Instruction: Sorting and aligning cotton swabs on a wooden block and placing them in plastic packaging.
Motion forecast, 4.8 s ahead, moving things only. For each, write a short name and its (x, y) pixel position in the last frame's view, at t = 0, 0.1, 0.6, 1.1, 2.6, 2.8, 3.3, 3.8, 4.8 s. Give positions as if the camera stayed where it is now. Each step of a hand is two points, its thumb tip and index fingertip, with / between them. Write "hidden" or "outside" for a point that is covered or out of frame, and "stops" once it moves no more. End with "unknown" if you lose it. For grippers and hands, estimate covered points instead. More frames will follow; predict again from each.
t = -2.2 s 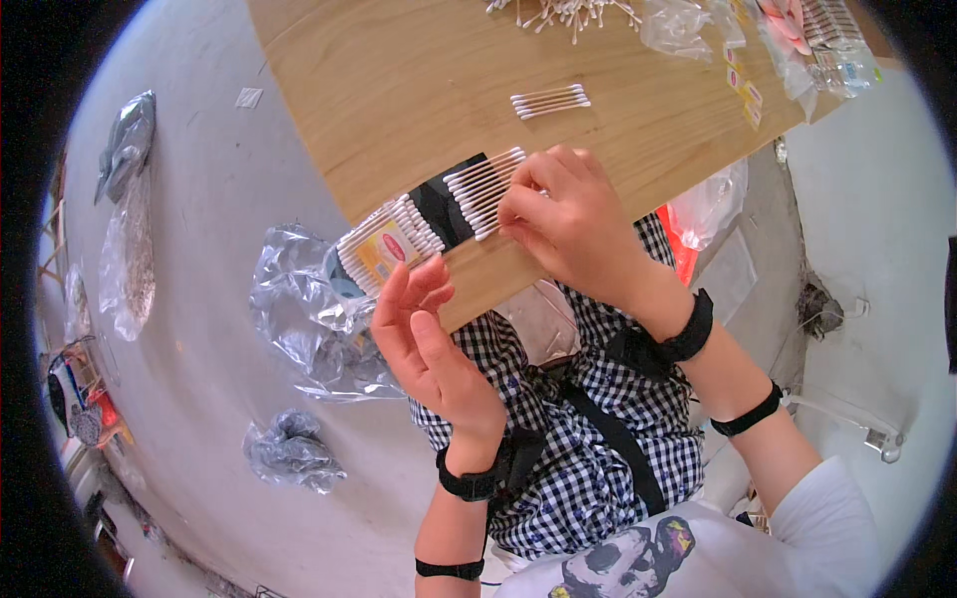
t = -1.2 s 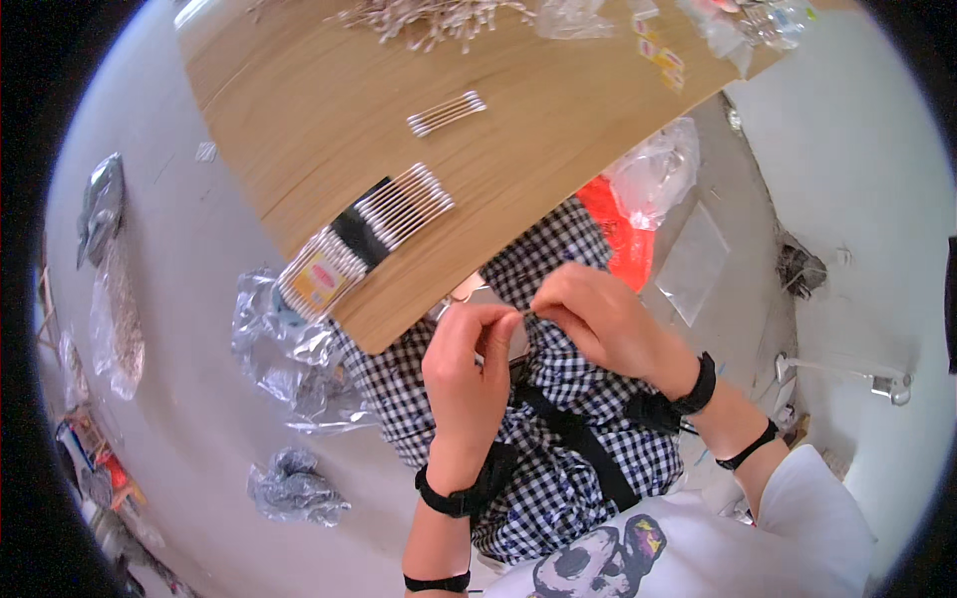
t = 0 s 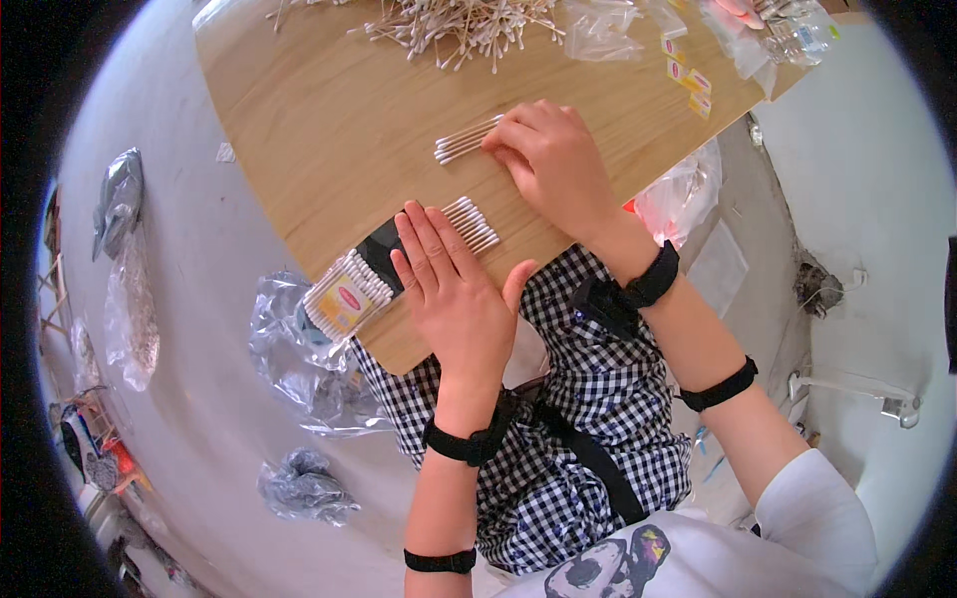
row of cotton swabs: (468, 226) (469, 224) (467, 227) (445, 248) hidden hidden hidden hidden hidden
single cotton swab: hidden (449, 172) (416, 183) (413, 168) (413, 168) (413, 168) (457, 172) hidden hidden
left hand: (528, 261)/(429, 209) (529, 260)/(430, 209) (528, 262)/(431, 212) (381, 266)/(352, 218) (297, 270)/(327, 276) (311, 260)/(324, 273) (448, 215)/(413, 159) (485, 185)/(464, 137) (493, 183)/(483, 136)
right hand: (497, 157)/(496, 151) (488, 168)/(483, 166) (476, 198)/(448, 184) (490, 182)/(460, 166) (339, 240)/(316, 193) (305, 277)/(285, 230) (464, 176)/(469, 163) (439, 111)/(440, 70) (512, 153)/(493, 140)

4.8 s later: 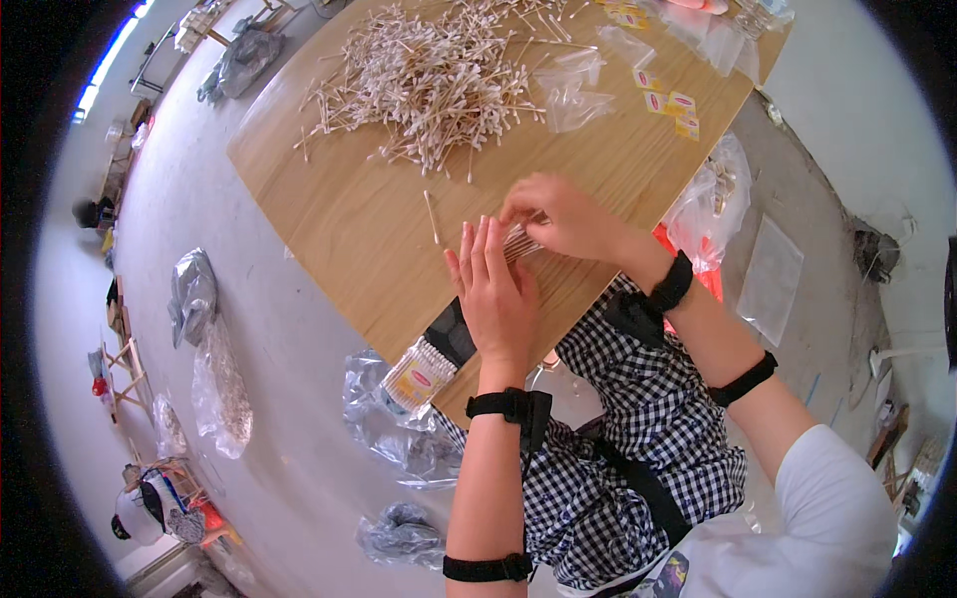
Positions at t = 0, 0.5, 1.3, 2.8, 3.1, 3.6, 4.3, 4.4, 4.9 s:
row of cotton swabs: (519, 244) (517, 246) (513, 250) (495, 258) (490, 261) (526, 242) (511, 265) stops
left hand: (517, 261)/(497, 226) (524, 261)/(507, 242) (521, 265)/(499, 241) (512, 263)/(443, 229) (511, 261)/(447, 229) (576, 261)/(500, 225) (547, 284)/(469, 239) (533, 288)/(454, 245) (556, 269)/(464, 250)
right hand: (529, 230)/(509, 223) (456, 229)/(439, 217) (445, 192)/(420, 163) (503, 237)/(494, 225) (501, 242)/(488, 226) (549, 194)/(539, 186) (541, 201)/(534, 193) (535, 205)/(530, 197) (531, 210)/(523, 200)

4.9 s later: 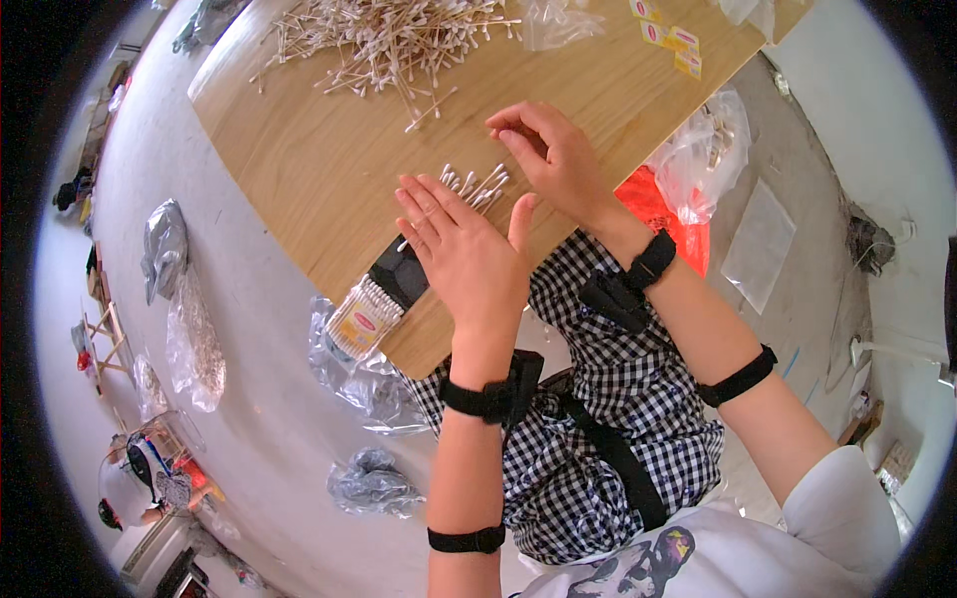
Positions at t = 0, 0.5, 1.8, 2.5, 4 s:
row of cotton swabs: (474, 190) (487, 207) (480, 190) (463, 209) (455, 219)
left hand: (527, 199)/(421, 175) (538, 237)/(440, 188) (546, 225)/(446, 179) (410, 240)/(366, 212) (384, 248)/(368, 206)
right hand: (502, 132)/(493, 121) (504, 130)/(497, 121) (504, 129)/(496, 118) (513, 126)/(499, 116) (484, 161)/(452, 137)

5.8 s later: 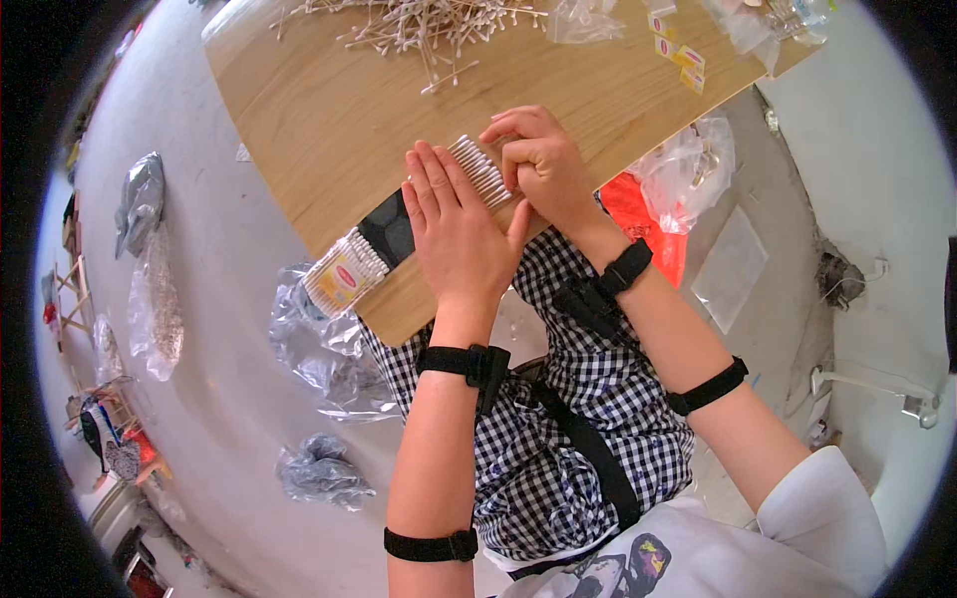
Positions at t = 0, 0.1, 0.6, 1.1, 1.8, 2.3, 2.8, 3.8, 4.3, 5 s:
row of cotton swabs: hidden (476, 173) hidden hidden hidden hidden hidden hidden (493, 198) (470, 203)
small bunch of cotton swabs: hidden hidden hidden hidden hidden hidden hidden hidden (446, 145) (446, 118)
right hand: (508, 167)/(511, 176) (510, 167)/(512, 176) (509, 158)/(510, 172) (526, 150)/(506, 162) (521, 145)/(501, 157) (519, 141)/(496, 149) (517, 144)/(497, 153) (506, 145)/(493, 147) (472, 143)/(471, 135) (510, 142)/(482, 128)

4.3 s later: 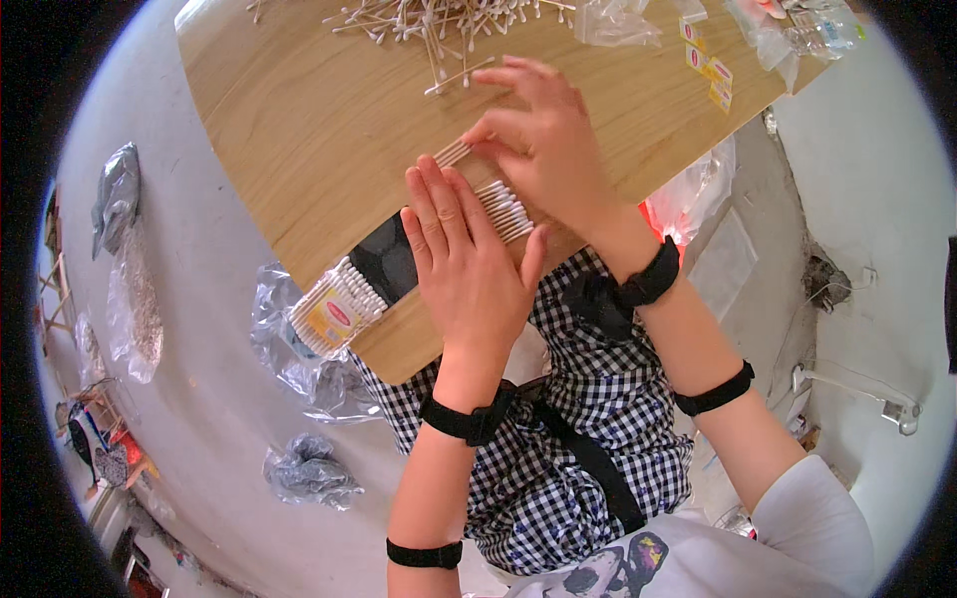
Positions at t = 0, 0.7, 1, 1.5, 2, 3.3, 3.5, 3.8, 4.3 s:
clear plastic swab packet with yellow label: (335, 309) (335, 309) (335, 309) (335, 309) (348, 297) (348, 303) (328, 331) (333, 297) (372, 372)
row of cotton swabs: (501, 212) (481, 225) (462, 241) (416, 250) (402, 257) hidden hidden hidden hidden
small bunch of cotton swabs: (453, 152) (464, 125) stops
left hand: (535, 227)/(450, 171) (409, 244)/(387, 184) (373, 278)/(352, 210) (359, 288)/(344, 230) (280, 299)/(293, 294) (370, 333)/(313, 281) (363, 317)/(325, 272) (345, 293)/(319, 268) (343, 362)/(325, 351)
right hand: (481, 151)/(480, 142) (534, 160)/(497, 138) (462, 168)/(459, 116) (407, 203)/(373, 153) (394, 200)/(350, 161) (354, 233)/(333, 200) (301, 305)/(282, 243) (371, 249)/(341, 225) (411, 378)/(365, 328)

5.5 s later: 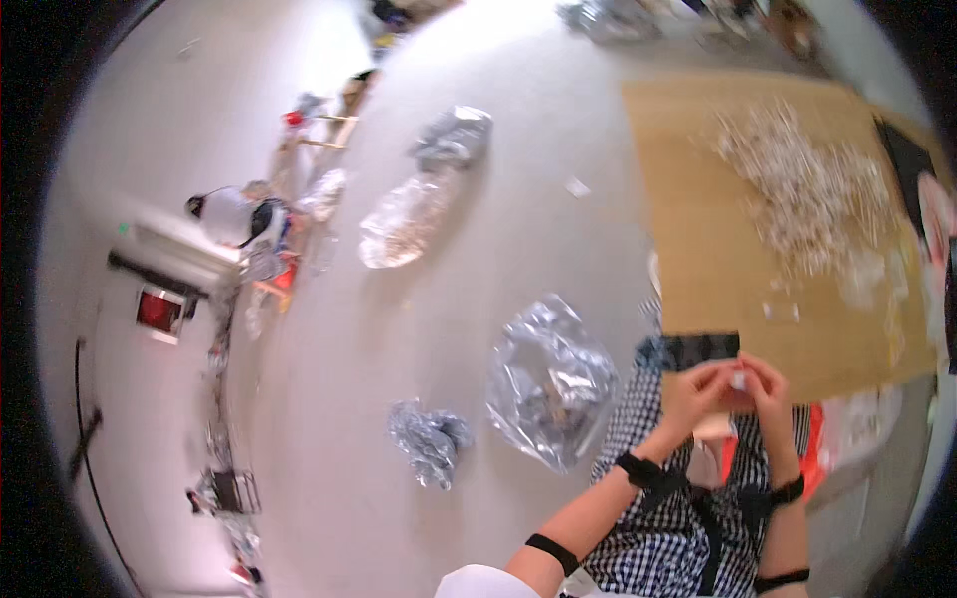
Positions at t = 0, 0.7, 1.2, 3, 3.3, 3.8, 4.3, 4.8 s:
clear plastic swab packet with yellow label: (737, 381) (757, 410) (751, 388) (749, 367) (747, 378) (732, 364) (726, 366) (741, 384)
left hand: (727, 378)/(732, 364) (742, 409)/(748, 391) (749, 386)/(748, 380) (746, 361)/(744, 358) (739, 368)/(743, 358) (728, 359)/(728, 343) (720, 359)/(725, 350) (736, 385)/(737, 377)
right hand: (746, 374)/(739, 359) (751, 421)/(760, 398) (756, 383)/(757, 370) (756, 363)/(757, 359) (757, 375)/(753, 371) (749, 360)/(740, 354) (737, 364)/(735, 355) (752, 386)/(751, 384)

